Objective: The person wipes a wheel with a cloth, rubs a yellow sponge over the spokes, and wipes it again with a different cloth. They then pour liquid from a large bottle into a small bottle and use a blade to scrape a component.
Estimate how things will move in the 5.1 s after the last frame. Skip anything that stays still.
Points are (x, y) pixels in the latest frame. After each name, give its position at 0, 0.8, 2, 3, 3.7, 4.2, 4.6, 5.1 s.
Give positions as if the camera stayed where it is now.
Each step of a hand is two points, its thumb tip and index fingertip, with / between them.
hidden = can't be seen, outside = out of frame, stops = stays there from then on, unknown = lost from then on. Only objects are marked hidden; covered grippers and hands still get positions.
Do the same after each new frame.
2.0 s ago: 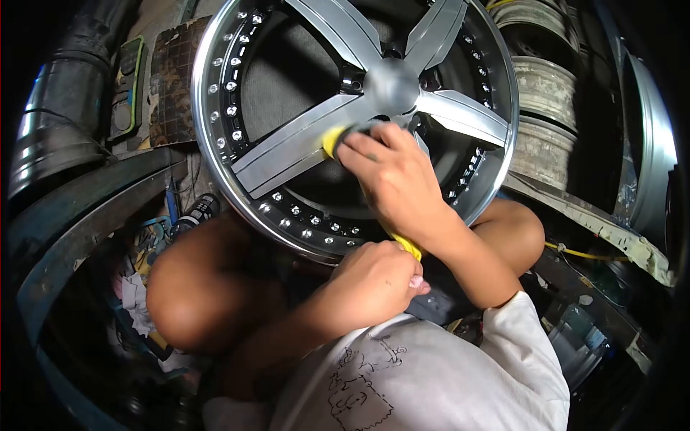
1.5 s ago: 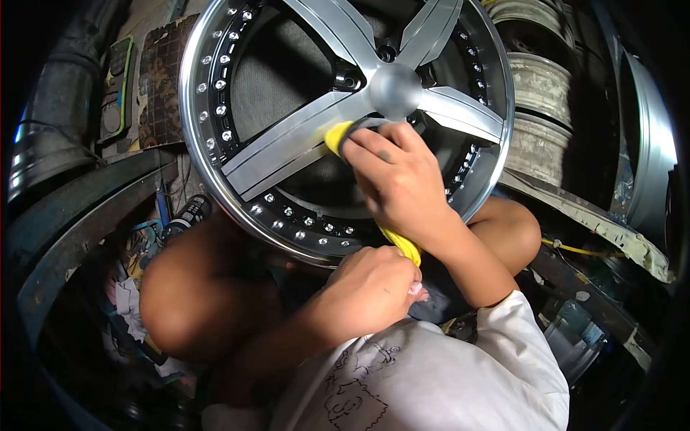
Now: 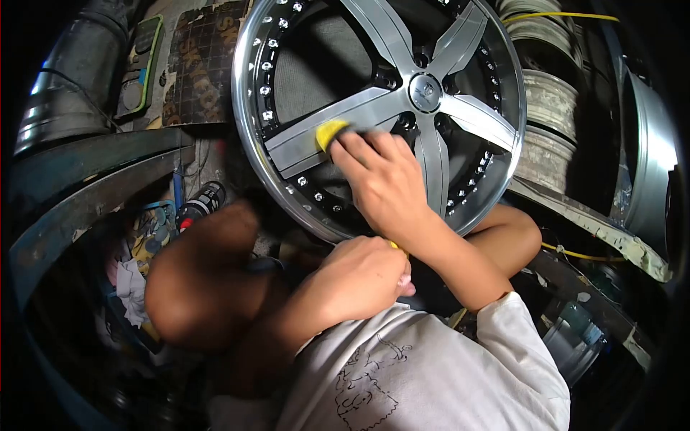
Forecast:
yellow and grey microfiber cloth: (335, 136) (352, 136) (481, 275) (406, 122) (406, 155) (401, 166) (356, 152) (335, 144)
small pink rag: (405, 281) (407, 288) (464, 276) (444, 318) (456, 325) (460, 335) hidden hidden
left hand: (411, 285)/(393, 283) (412, 290)/(397, 285) (473, 288)/(461, 275) (447, 317)/(436, 316) (455, 323)/(441, 321) (460, 334)/(443, 332) (433, 346)/(419, 341) (424, 359)/(405, 352)
right hand: (352, 171)/(338, 144) (363, 170)/(348, 141) (517, 258)/(491, 239) (408, 155)/(400, 138) (404, 187)/(398, 168) (399, 196)/(389, 177) (352, 195)/(339, 171) (325, 186)/(322, 182)

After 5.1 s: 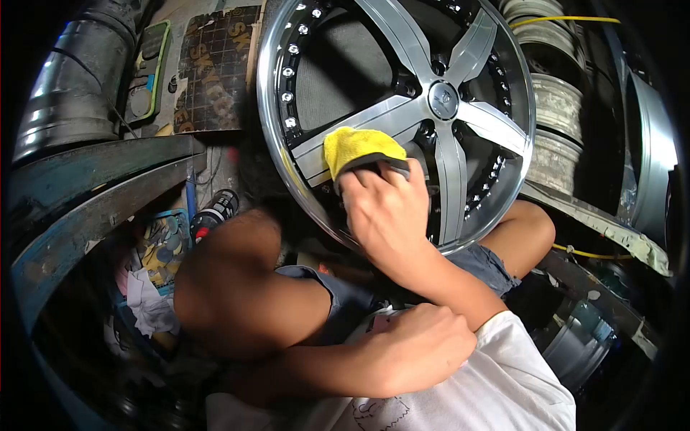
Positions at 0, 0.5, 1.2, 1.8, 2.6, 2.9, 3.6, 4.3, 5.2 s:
yellow and grey microfiber cloth: (363, 153) (350, 163) (335, 167) (349, 185) (334, 169) (329, 161) (351, 157) (367, 154) (395, 131)
left hand: (454, 360)/(436, 355) (451, 369)/(436, 361) (446, 377)/(429, 369) (438, 374)/(429, 367) (446, 368)/(433, 362) (451, 369)/(436, 360) (446, 368)/(436, 362) (445, 363)/(436, 357) (457, 349)/(448, 346)
right hand: (354, 195)/(351, 191) (341, 205)/(338, 197) (331, 216)/(322, 201) (338, 219)/(331, 209) (327, 208)/(325, 205) (321, 202)/(316, 197) (342, 196)/(337, 191) (357, 186)/(350, 181) (392, 166)/(383, 160)

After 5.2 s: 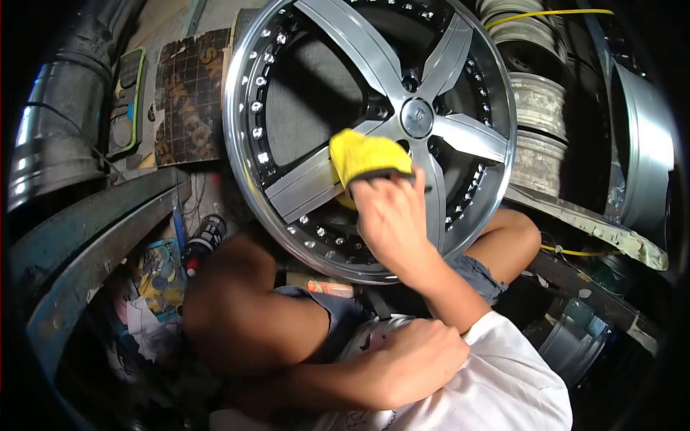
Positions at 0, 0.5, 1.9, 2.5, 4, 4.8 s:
yellow and grey microfiber cloth: (367, 159) (383, 148) (381, 162) (374, 150) (340, 214) (498, 359)
left hand: (439, 365)/(431, 363) (450, 357)/(441, 355) (437, 374)/(430, 368) (431, 388)/(422, 379) (446, 372)/(433, 370) (466, 407)/(456, 394)
right hand: (365, 196)/(356, 190) (378, 184)/(373, 183) (369, 194)/(364, 188) (366, 189)/(363, 184) (351, 255)/(342, 247) (510, 347)/(502, 344)

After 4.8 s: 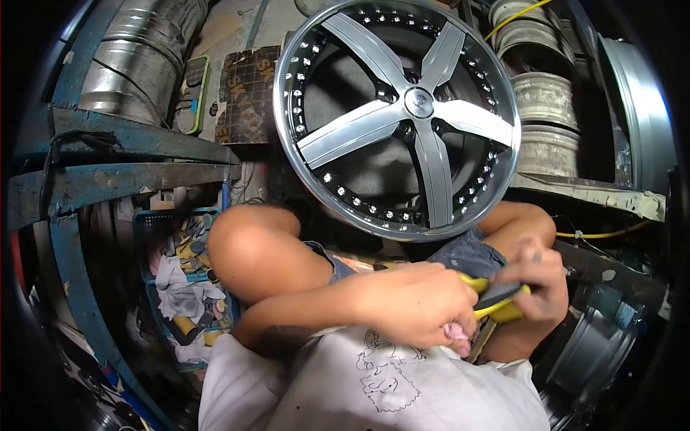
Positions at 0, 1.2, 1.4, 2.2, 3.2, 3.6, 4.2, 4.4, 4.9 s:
yellow and grey microfiber cloth: (496, 297) (361, 165) (364, 176) (330, 155) (357, 135) (381, 142) (501, 243) (518, 276) (484, 288)
small pink rag: (455, 332) (393, 287) (394, 293) (383, 258) (417, 231) (433, 227) (454, 311) (458, 314) (437, 303)
left hand: (459, 353)/(449, 337) (386, 283)/(382, 285) (386, 290)/(382, 289) (386, 258)/(377, 255) (429, 230)/(415, 231) (444, 227)/(431, 227) (463, 330)/(458, 322) (468, 329)/(465, 323) (453, 305)/(450, 300)
right hand: (513, 293)/(500, 283) (356, 201)/(340, 177) (364, 211)/(347, 186) (338, 183)/(312, 165) (377, 150)/(353, 130) (400, 155)/(371, 132) (524, 215)/(516, 198) (515, 258)/(523, 244) (505, 251)/(488, 232)

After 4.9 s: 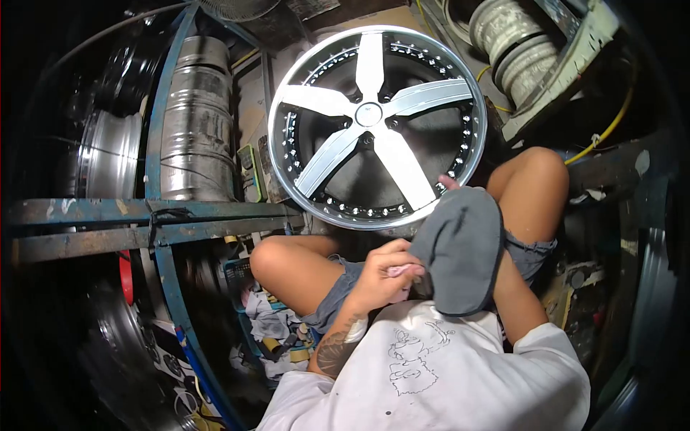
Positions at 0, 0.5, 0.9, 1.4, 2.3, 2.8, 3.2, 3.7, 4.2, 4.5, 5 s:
yellow and grey microfiber cloth: (458, 248) (432, 218) (429, 207) (412, 165) (367, 154) (362, 157) (366, 158) (370, 163) (366, 164) (367, 171) (339, 138)
small pink rag: (400, 272) (368, 233) (379, 202) (355, 193) (375, 193) (379, 190) (382, 195) (391, 200) (391, 198) (391, 207) (384, 211)
left hand: (420, 272)/(419, 268) (387, 229)/(386, 223) (399, 206)/(397, 200) (366, 196)/(368, 190) (377, 191)/(381, 195) (378, 185)/(381, 194) (382, 189)/(382, 198) (389, 198)/(391, 204) (390, 197)/(390, 204) (389, 204)/(387, 210) (384, 207)/(381, 216)
right hand: (467, 200)/(438, 189) (460, 221)/(450, 205) (446, 214)/(446, 196) (472, 161)/(463, 154) (357, 139)/(343, 132) (350, 143)/(338, 136) (354, 144)/(340, 136) (352, 145)/(340, 137) (346, 144)/(334, 135) (345, 151)/(335, 143) (339, 157)/(330, 148)

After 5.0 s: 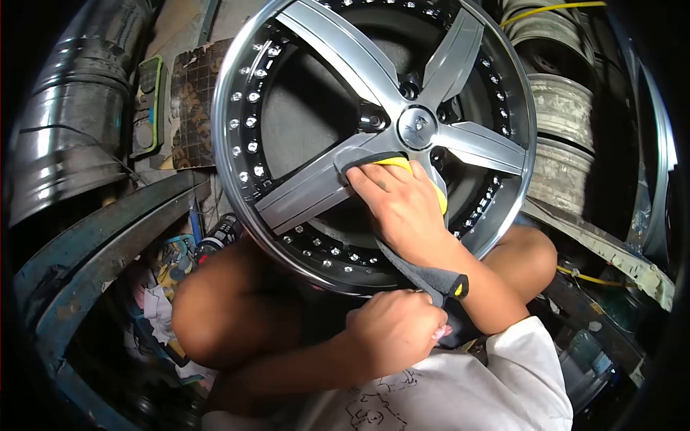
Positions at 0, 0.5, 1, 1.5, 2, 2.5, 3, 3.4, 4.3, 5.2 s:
yellow and grey microfiber cloth: (379, 163) (374, 172) (370, 177) (367, 174) (342, 184) (317, 221) (309, 219) (315, 214) (354, 190) (374, 168)
small pink rag: (441, 332) (433, 340) (432, 341) (428, 336) (414, 352) hidden hidden hidden (386, 361) (411, 340)
left hand: (445, 331)/(428, 328) (435, 339)/(419, 337) (427, 339)/(418, 338) (431, 336)/(415, 335) (414, 352)/(401, 347) (375, 356)/(363, 351) (362, 353)/(355, 350) (361, 362)/(358, 359) (383, 357)/(371, 355) (423, 349)/(406, 346)
right hand: (367, 195)/(352, 169) (356, 202)/(341, 173) (353, 210)/(340, 185) (352, 209)/(336, 181) (330, 225)/(306, 196) (310, 257)/(287, 231) (304, 256)/(278, 230) (301, 253)/(280, 225) (338, 229)/(320, 195) (361, 205)/(349, 182)

